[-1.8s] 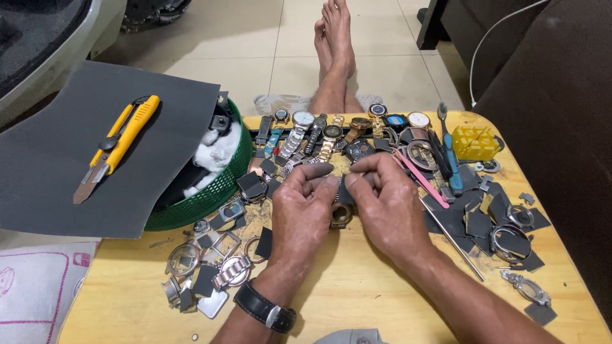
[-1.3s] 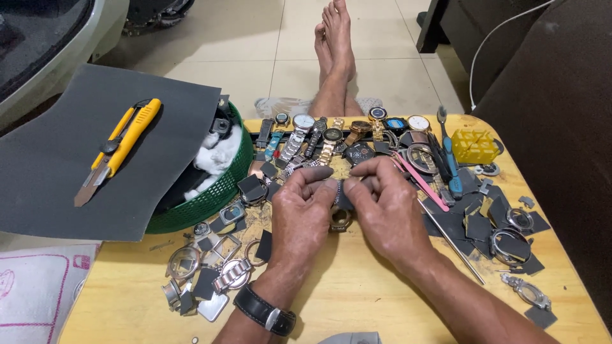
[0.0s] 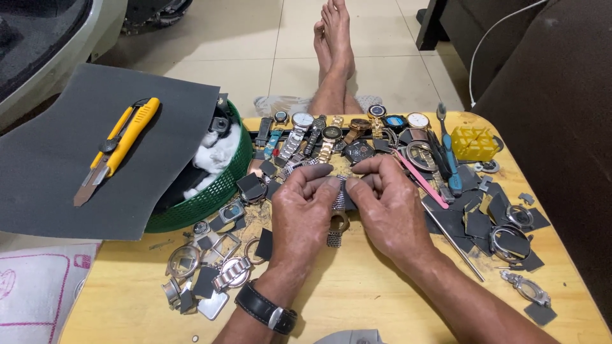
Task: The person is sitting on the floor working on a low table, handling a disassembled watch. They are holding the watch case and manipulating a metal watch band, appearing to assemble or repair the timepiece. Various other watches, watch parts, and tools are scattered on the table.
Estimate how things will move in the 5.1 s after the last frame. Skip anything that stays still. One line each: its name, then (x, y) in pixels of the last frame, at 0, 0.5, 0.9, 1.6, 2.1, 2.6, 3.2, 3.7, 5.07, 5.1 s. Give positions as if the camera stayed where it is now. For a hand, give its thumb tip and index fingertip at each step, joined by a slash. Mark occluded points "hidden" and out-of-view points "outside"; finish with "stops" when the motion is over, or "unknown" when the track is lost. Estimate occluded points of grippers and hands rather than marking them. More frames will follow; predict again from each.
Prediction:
watch case with metal link band: (338, 213) (338, 214) (338, 214) (338, 214) (337, 214) (337, 209) (340, 186) (335, 184) (338, 175) (337, 174)
left hand: (333, 182)/(328, 170) (331, 183)/(326, 171) (336, 184)/(330, 172) (331, 182)/(326, 171) (330, 181)/(325, 169) (331, 179)/(327, 169) (337, 182)/(342, 178) (336, 169)/(344, 173) (338, 179)/(336, 181) (338, 180)/(336, 181)
right hand: (353, 185)/(354, 172) (357, 184)/(354, 172) (353, 181)/(352, 171) (353, 188)/(350, 178) (351, 189)/(351, 178) (351, 184)/(352, 172) (359, 173)/(363, 167) (351, 177)/(354, 172) (362, 175)/(362, 168) (361, 176)/(361, 169)

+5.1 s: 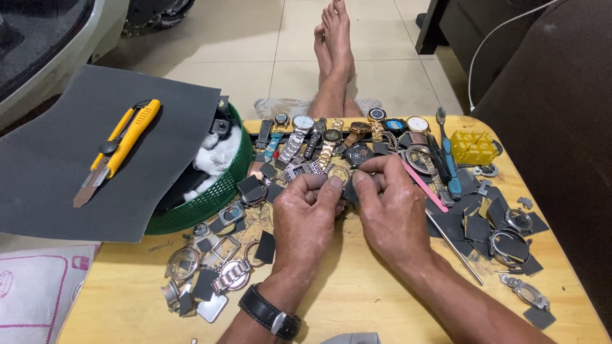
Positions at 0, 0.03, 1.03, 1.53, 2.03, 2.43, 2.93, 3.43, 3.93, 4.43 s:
left hand: (337, 181)/(336, 183) (337, 181)/(336, 183) (329, 179)/(333, 183) (329, 181)/(330, 186) (325, 177)/(327, 182) (327, 179)/(328, 183) (325, 179)/(327, 182) stops
right hand: (362, 177)/(361, 170) (361, 178)/(360, 171) (364, 176)/(364, 169) (362, 176)/(360, 169) (348, 181)/(350, 175) (355, 178)/(360, 170) (359, 175)/(362, 170) (360, 176)/(363, 172) (357, 177)/(360, 173) (354, 182)/(354, 177)

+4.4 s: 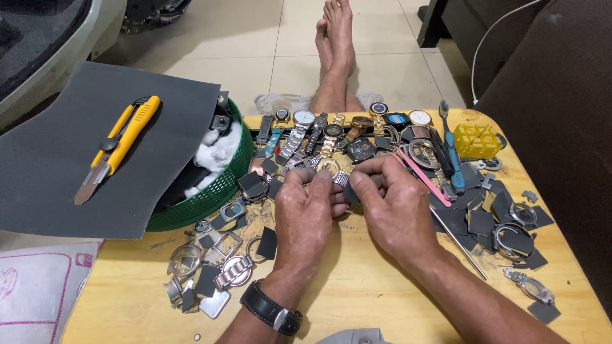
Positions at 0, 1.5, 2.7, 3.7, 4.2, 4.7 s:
right hand: (357, 177)/(357, 171) (348, 180)/(350, 173) (354, 172)/(361, 161) (353, 172)/(361, 161) (357, 171)/(365, 161) (362, 166)/(369, 157)

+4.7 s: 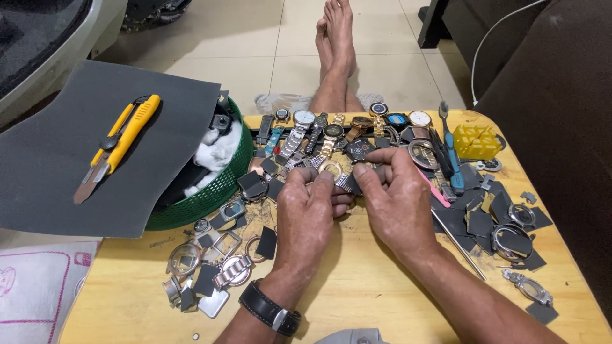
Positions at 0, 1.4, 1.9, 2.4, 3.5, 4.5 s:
small dark sandpaper piece: (354, 184) (349, 187) (350, 189) (352, 187) (352, 187) (343, 193)
right hand: (363, 167)/(370, 158) (355, 169)/(362, 160) (355, 172)/(362, 163) (361, 169)/(366, 161) (356, 172)/(363, 161) (351, 179)/(352, 171)

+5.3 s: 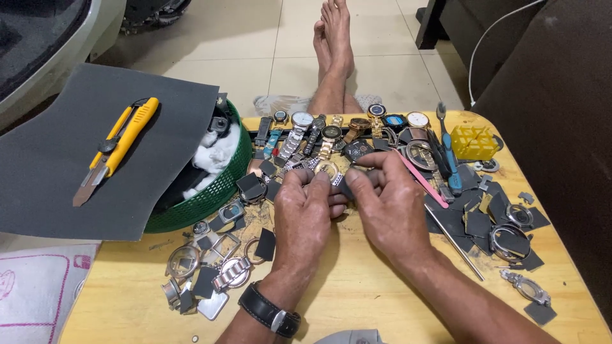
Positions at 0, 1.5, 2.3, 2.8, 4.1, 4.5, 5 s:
small dark sandpaper piece: (347, 189) (347, 193) (344, 196) (352, 184) (369, 171) (351, 179) (351, 182)
right hand: (356, 172)/(362, 163) (353, 178)/(358, 164) (351, 180)/(353, 168) (358, 168)/(361, 159) (361, 165)/(370, 155) (338, 179)/(348, 166) (355, 172)/(362, 165)

